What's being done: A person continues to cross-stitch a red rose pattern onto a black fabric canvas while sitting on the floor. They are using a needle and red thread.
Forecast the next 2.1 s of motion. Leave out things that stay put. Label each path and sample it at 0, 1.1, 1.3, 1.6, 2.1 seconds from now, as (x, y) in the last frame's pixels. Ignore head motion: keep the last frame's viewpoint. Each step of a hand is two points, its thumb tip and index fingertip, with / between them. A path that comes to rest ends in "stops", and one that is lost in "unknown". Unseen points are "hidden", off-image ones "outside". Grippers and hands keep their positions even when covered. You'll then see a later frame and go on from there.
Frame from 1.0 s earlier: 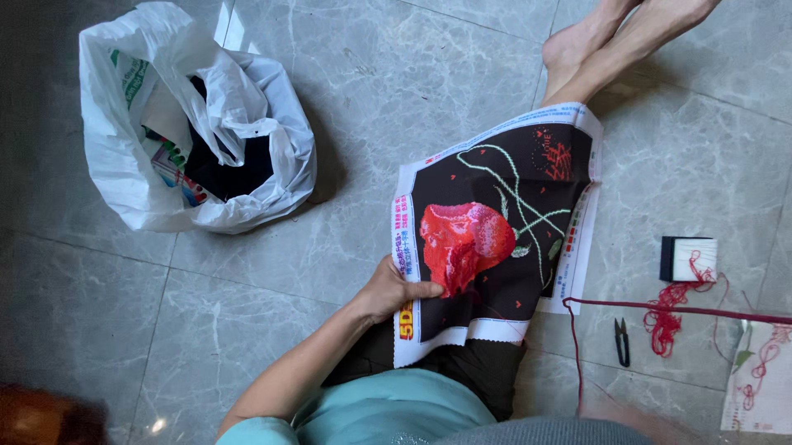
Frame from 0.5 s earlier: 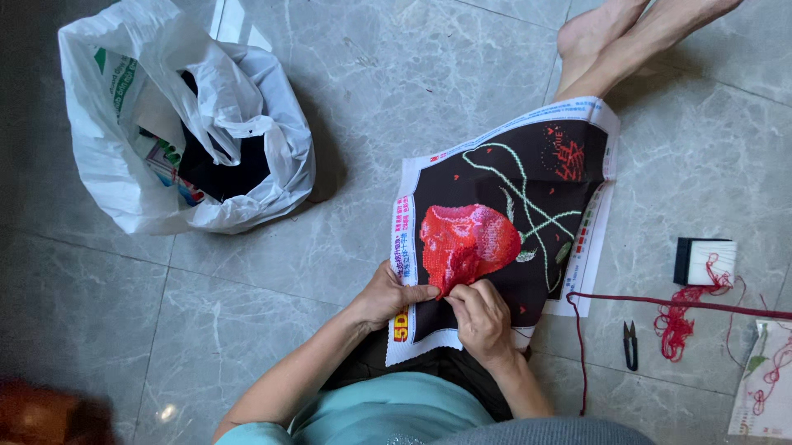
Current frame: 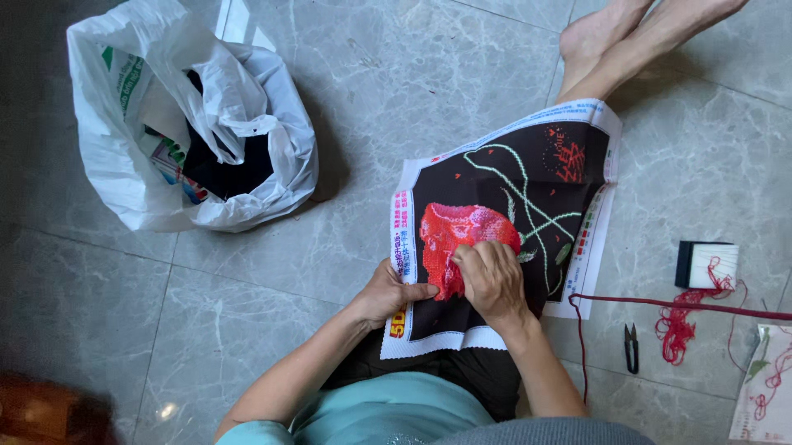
needle with red thread: (453, 260) (446, 285) stops
right hand: (456, 258)/(458, 255) (472, 293)/(450, 282) (472, 295)/(449, 282) (470, 296)/(448, 283) (469, 288)/(448, 287)

